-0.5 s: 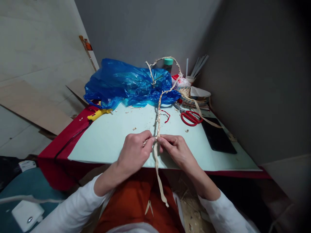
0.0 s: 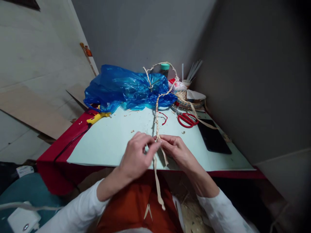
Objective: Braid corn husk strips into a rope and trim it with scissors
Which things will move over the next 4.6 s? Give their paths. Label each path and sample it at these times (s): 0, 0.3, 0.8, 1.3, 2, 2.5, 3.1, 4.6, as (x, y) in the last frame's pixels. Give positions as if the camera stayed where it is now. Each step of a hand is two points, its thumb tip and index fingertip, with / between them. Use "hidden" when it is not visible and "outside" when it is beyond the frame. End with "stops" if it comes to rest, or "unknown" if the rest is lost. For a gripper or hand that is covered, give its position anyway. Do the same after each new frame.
corn husk strip: (197, 117) (197, 117) (197, 117) (197, 117) (196, 104) (168, 148) (171, 149) (158, 155)
left hand: (161, 144)/(158, 150) (162, 139)/(161, 141) (160, 142)/(155, 143) (160, 139)/(153, 143) (161, 138)/(156, 141) (160, 139)/(162, 143) (160, 139)/(161, 143) (158, 143)/(161, 145)
right hand: (158, 140)/(154, 148) (158, 140)/(153, 148) (158, 144)/(158, 147) (172, 131)/(173, 142) (197, 105)/(192, 109) (166, 147)/(162, 148) (164, 154)/(164, 160) (159, 151)/(157, 157)

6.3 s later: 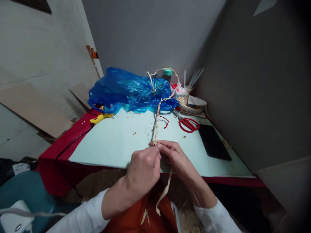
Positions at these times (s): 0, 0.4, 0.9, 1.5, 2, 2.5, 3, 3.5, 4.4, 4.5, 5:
left hand: (157, 153)/(160, 159) (157, 140)/(157, 142) (161, 147)/(161, 150) (162, 148)/(161, 151) (159, 147)/(160, 147) (159, 149)/(163, 146) (155, 148)/(158, 136) (155, 160)/(157, 166) (161, 148)/(161, 147) (160, 148)/(159, 144) (158, 151)/(154, 153)
right hand: (156, 144)/(152, 150) (159, 143)/(159, 152) (162, 153)/(158, 155) (163, 158)/(158, 159) (159, 159)/(154, 155) (157, 152)/(158, 152) (154, 145)/(154, 159) (154, 146)/(153, 157) (156, 151)/(155, 159) (156, 151)/(155, 158) (158, 153)/(156, 152)

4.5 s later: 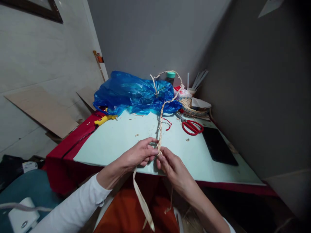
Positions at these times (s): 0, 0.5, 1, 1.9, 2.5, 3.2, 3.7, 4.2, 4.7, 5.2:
braided corn husk rope: (161, 116) (161, 116) (162, 117) (169, 110) (159, 111) (162, 113) (164, 115) stops
red string: (169, 123) (169, 123) (169, 123) (169, 123) (162, 117) (164, 116) (164, 118) (167, 120) stops
left hand: (163, 150)/(162, 146) (160, 153)/(157, 155) (161, 153)/(158, 157) (163, 149)/(158, 154) (158, 148)/(154, 153) (161, 148)/(159, 152) (160, 151)/(159, 157) (159, 151)/(158, 158) (155, 153)/(157, 158) (155, 153)/(158, 157)
right hand: (159, 153)/(158, 160) (161, 155)/(159, 154) (161, 170)/(154, 162) (179, 136)/(179, 141) (161, 118)/(160, 119) (162, 117)/(163, 119) (161, 127)/(161, 129) (161, 126)/(159, 128) (178, 121)/(179, 118) (194, 127)/(194, 122)

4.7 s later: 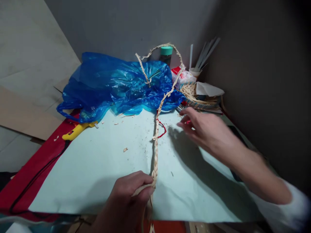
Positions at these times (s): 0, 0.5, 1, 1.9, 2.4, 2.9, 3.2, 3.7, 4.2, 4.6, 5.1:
braided corn husk rope: (157, 119) (156, 119) (158, 121) (161, 123) (159, 123) (161, 122) (164, 115) (164, 115) (160, 114) stops
red-handled scissors: (187, 121) (194, 118) (187, 148) (189, 157) (183, 155) (188, 152) (191, 148) (187, 147) (187, 147) (188, 147) (180, 140)
left hand: (150, 185)/(153, 193) (150, 185)/(155, 191) (156, 195)/(168, 187) (169, 195)/(177, 203) (176, 192)/(180, 199) (164, 190)/(173, 194) (160, 171)/(162, 180) (167, 130)/(168, 131) (169, 133)/(167, 132) (167, 135)/(166, 132) (168, 136)/(168, 132)
right hand: (180, 125)/(181, 120) (202, 128)/(201, 121) (193, 161)/(188, 143) (211, 184)/(187, 152) (209, 172)/(186, 152) (196, 162)/(191, 151) (196, 158)/(186, 148) (195, 158)/(183, 147) (193, 158)/(187, 147) (187, 157)/(187, 149) (183, 150)/(182, 141)

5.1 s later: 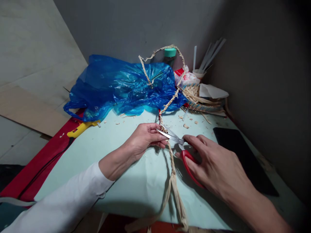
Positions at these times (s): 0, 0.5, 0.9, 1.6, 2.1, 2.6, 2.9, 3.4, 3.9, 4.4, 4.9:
braided corn husk rope: (160, 116) (160, 116) (161, 115) (162, 111) (160, 117) (161, 114) (159, 112) (161, 104) (155, 106) (156, 102) (155, 103)
red-handled scissors: (181, 142) (178, 138) (185, 136) (202, 108) (194, 109) (194, 108) (199, 115) stops
red string: (160, 115) (160, 115) (160, 115) (160, 115) (160, 115) (160, 115) (159, 121) (158, 131) (164, 132) (159, 107) (159, 109)
left hand: (168, 138)/(167, 134) (168, 138)/(167, 132) (171, 138)/(168, 134) (164, 134)/(168, 138) (164, 139)/(169, 141) (162, 139)/(165, 141) (162, 137)/(164, 139) (165, 116)/(160, 112) (159, 118)/(158, 117) (161, 115)/(155, 111) (160, 115)/(156, 113)
right hand: (183, 153)/(182, 143) (183, 146)/(182, 141) (191, 142)/(190, 141) (208, 112)/(211, 112) (197, 119)/(198, 116) (185, 118)/(181, 120) (158, 117)/(156, 119) (161, 119)/(156, 115) (167, 122)/(163, 123) (160, 108)/(158, 109) (163, 105)/(161, 106)

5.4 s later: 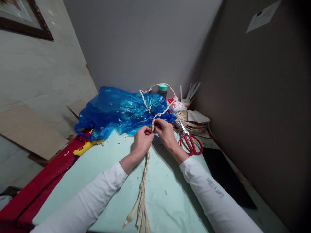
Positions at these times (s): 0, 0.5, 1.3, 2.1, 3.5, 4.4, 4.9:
right hand: (155, 127)/(150, 126) (154, 136)/(151, 136) (155, 136)/(154, 138) (156, 135)/(153, 134) (160, 139)/(157, 142) (155, 134)/(154, 133) (152, 132)/(149, 137)

